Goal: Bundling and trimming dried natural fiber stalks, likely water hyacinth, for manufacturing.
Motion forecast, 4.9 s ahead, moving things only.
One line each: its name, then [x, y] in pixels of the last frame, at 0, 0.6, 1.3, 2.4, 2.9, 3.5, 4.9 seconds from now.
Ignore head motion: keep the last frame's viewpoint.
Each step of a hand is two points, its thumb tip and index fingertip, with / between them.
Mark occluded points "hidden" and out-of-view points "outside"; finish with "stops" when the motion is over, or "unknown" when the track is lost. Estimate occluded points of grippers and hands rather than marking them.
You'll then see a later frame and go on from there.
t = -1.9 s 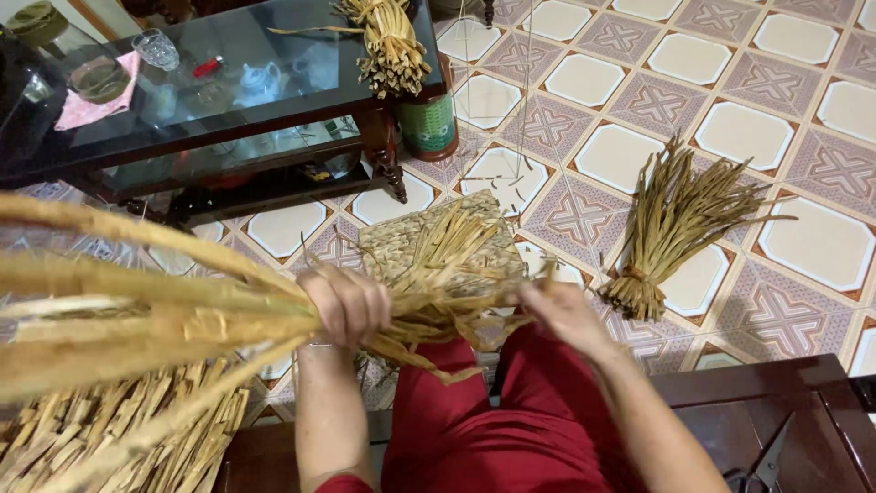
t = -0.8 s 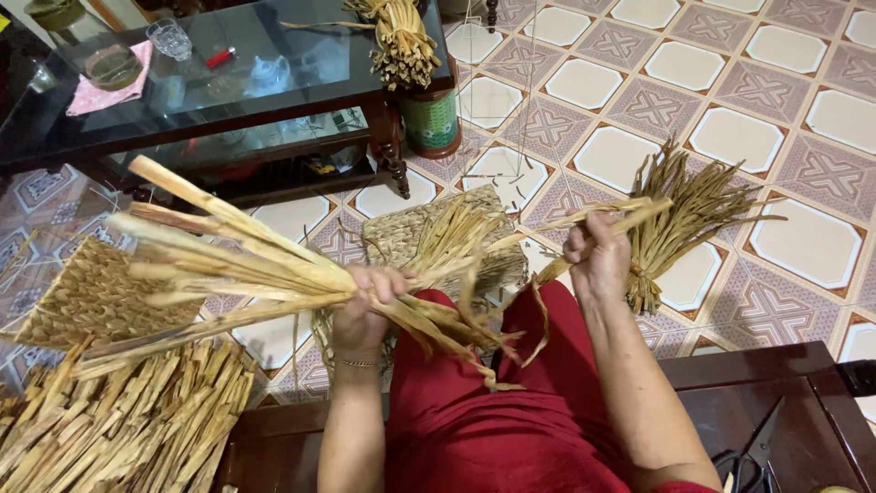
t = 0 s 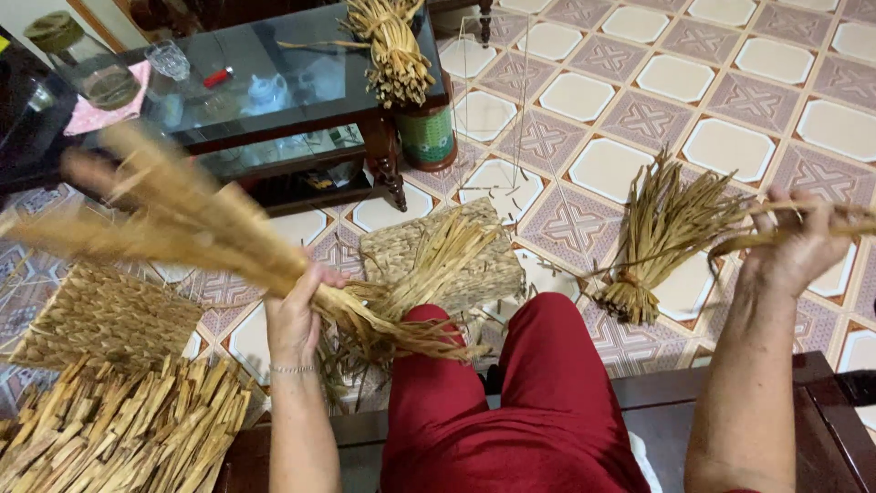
loose bunch of dried stalks: [274, 267] [459, 280] [482, 305] [490, 308] [502, 317] [514, 323] [530, 332]
left hand: [318, 263]/[308, 252] [468, 300]/[460, 288] [490, 317]/[491, 313] [499, 313]/[500, 300] [499, 342]/[497, 333] [511, 345]/[509, 338] [497, 321]/[496, 315]
right hand: [812, 207]/[801, 205] [526, 261]/[533, 239] [552, 260]/[541, 252] [517, 292]/[517, 292] [560, 258]/[547, 257] [523, 287]/[533, 278] [554, 278]/[561, 261]

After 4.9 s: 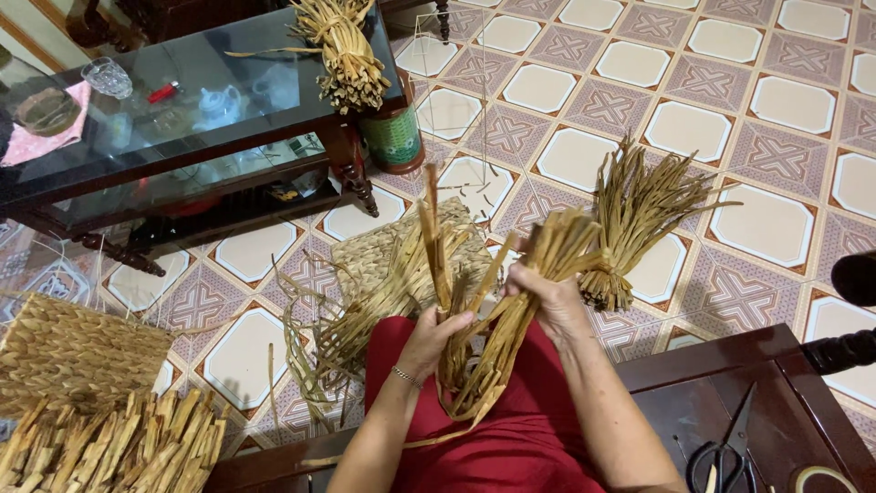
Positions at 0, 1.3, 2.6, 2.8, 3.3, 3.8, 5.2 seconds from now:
loose bunch of dried stalks: [500, 322] [480, 320] [476, 326] [480, 327] [511, 303] [507, 302] [499, 317]
left hand: [469, 314]/[468, 308] [474, 290]/[478, 285] [445, 262]/[460, 264] [446, 265]/[468, 268] [468, 299]/[473, 296] [480, 305]/[481, 305] [469, 293]/[475, 294]
right hand: [515, 266]/[522, 249] [482, 283]/[484, 270] [458, 312]/[464, 297] [469, 307]/[475, 287] [523, 266]/[531, 241] [516, 266]/[519, 253] [498, 281]/[508, 265]

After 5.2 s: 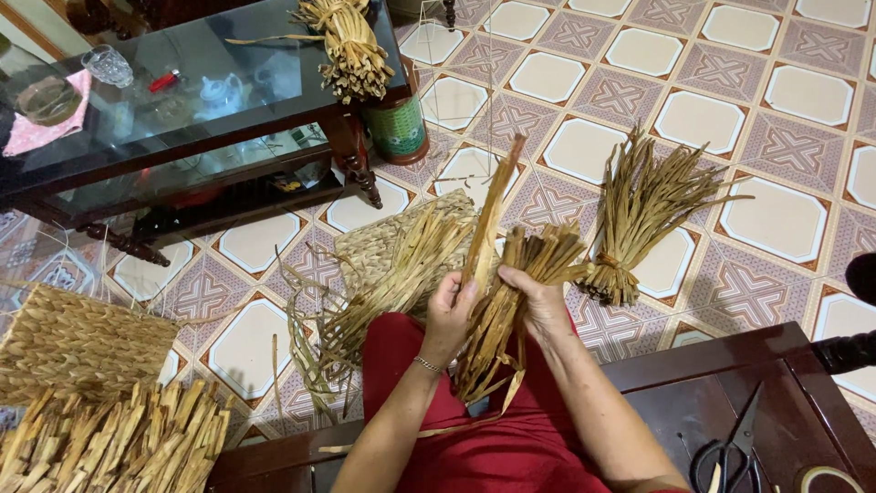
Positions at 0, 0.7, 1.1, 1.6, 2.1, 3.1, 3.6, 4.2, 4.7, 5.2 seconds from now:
loose bunch of dried stalks: [504, 308] [524, 286] [524, 294] [492, 309] [476, 316] [386, 159] [348, 161] [386, 180] [395, 202] [401, 214]
left hand: [474, 284]/[479, 285] [466, 307]/[475, 304] [482, 329]/[479, 301] [511, 328]/[516, 290] [504, 309]/[499, 279] [355, 76]/[340, 69] [305, 89]/[298, 93] [360, 112]/[351, 122] [392, 145]/[379, 146] [395, 159]/[389, 163]
right hand: [503, 272]/[513, 256] [533, 250]/[535, 234] [524, 266]/[536, 242] [501, 287]/[496, 245] [466, 253]/[442, 215] [461, 270]/[457, 234] [487, 259]/[490, 204] [446, 264]/[450, 267] [497, 216]/[489, 210] [495, 232]/[495, 230]

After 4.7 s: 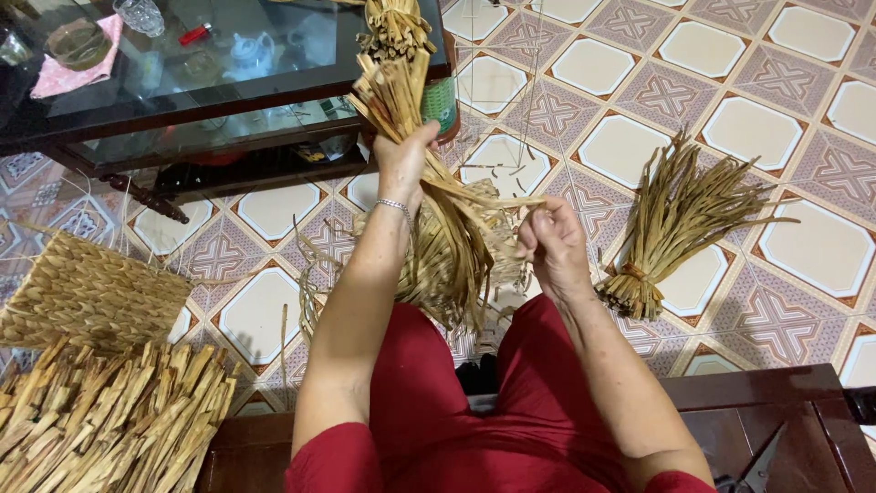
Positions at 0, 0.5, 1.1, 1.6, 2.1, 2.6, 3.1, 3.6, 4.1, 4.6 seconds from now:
loose bunch of dried stalks: [431, 185] [436, 198] [444, 218] [466, 232] [470, 245] [463, 242] [457, 246] [453, 203] [408, 228] [424, 310]
left hand: [434, 124]/[419, 123] [436, 139]/[428, 143] [452, 154]/[436, 149] [490, 178]/[476, 165] [489, 190]/[478, 175] [485, 204]/[483, 189] [484, 218]/[481, 201] [484, 172]/[480, 168] [369, 155]/[374, 172] [323, 328]/[353, 316]
right hand: [540, 212]/[531, 204] [533, 227]/[533, 225] [520, 279]/[512, 270] [474, 250]/[489, 244] [490, 242]/[493, 248] [481, 246]/[481, 247] [527, 225]/[523, 225] [502, 289]/[554, 190] [454, 301]/[451, 252] [491, 274]/[491, 274]

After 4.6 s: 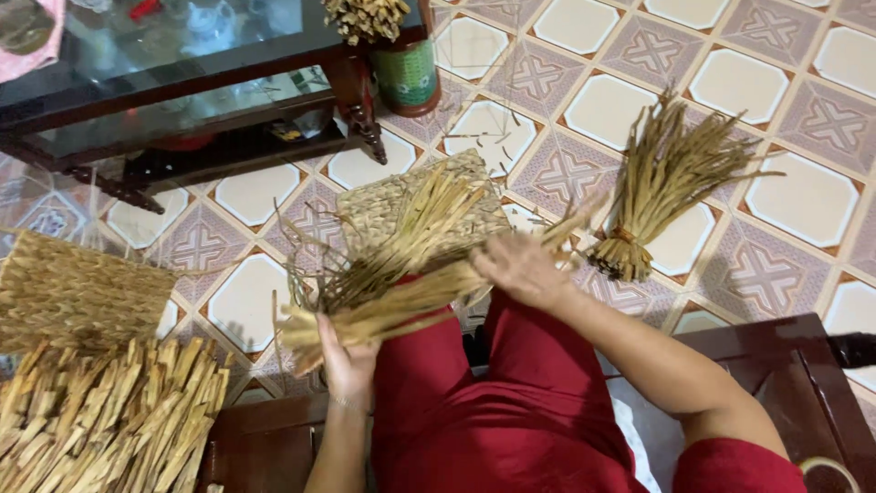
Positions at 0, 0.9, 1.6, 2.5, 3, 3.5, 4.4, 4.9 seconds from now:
loose bunch of dried stalks: [418, 294] [454, 306] [432, 271] [442, 244] [438, 239] [438, 248] [428, 251] [430, 250]
large black scissors: [759, 430] [759, 430] [759, 430] [783, 437] [785, 425] [729, 281] [648, 259] [585, 272]
left hand: [317, 318]/[347, 305] [486, 299]/[463, 242] [466, 253]/[467, 276] [432, 234]/[457, 262] [449, 244]/[457, 257] [455, 265]/[449, 261] stops
right hand: [483, 254]/[483, 254] [486, 283]/[488, 269] [731, 375]/[761, 369] [722, 441]/[747, 466] [747, 437]/[798, 466] [639, 311]/[642, 281] [600, 297]/[589, 293] [546, 324]/[559, 284]

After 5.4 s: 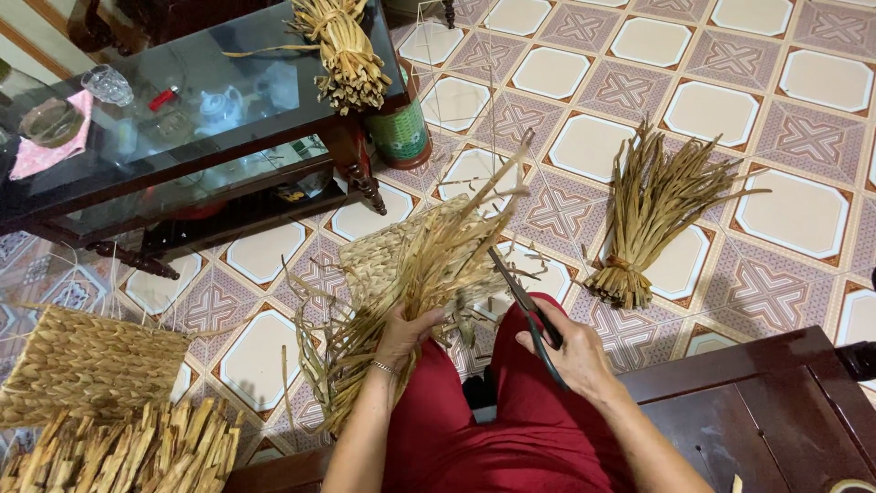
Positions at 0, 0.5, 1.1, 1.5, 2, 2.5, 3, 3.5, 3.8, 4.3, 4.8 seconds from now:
loose bunch of dried stalks: [413, 294] [405, 294] [415, 300] [424, 305] [423, 306] [433, 317] [436, 324] [381, 290] [381, 287] [391, 290] [401, 292]
large black scissors: [527, 304] [536, 312] [555, 275] [578, 250] [563, 292] [570, 276] [582, 260] [571, 336] [537, 320] [567, 301] [529, 307]
left hand: [440, 311]/[435, 303] [409, 289]/[427, 290] [436, 304]/[442, 311] [441, 319]/[443, 313] [440, 316]/[445, 310] [453, 324]/[457, 322] [459, 330]/[464, 324] [394, 281]/[399, 290] [390, 288]/[397, 290] [411, 293]/[412, 294] [422, 297]/[420, 296]
right hand: [518, 338]/[528, 302] [538, 352]/[543, 316] [555, 313]/[563, 272] [592, 275]/[574, 277] [597, 319]/[558, 293] [580, 294]/[558, 291] [586, 282]/[575, 277] [596, 360]/[551, 331] [564, 324]/[519, 323] [562, 320]/[551, 300] [529, 325]/[530, 311]

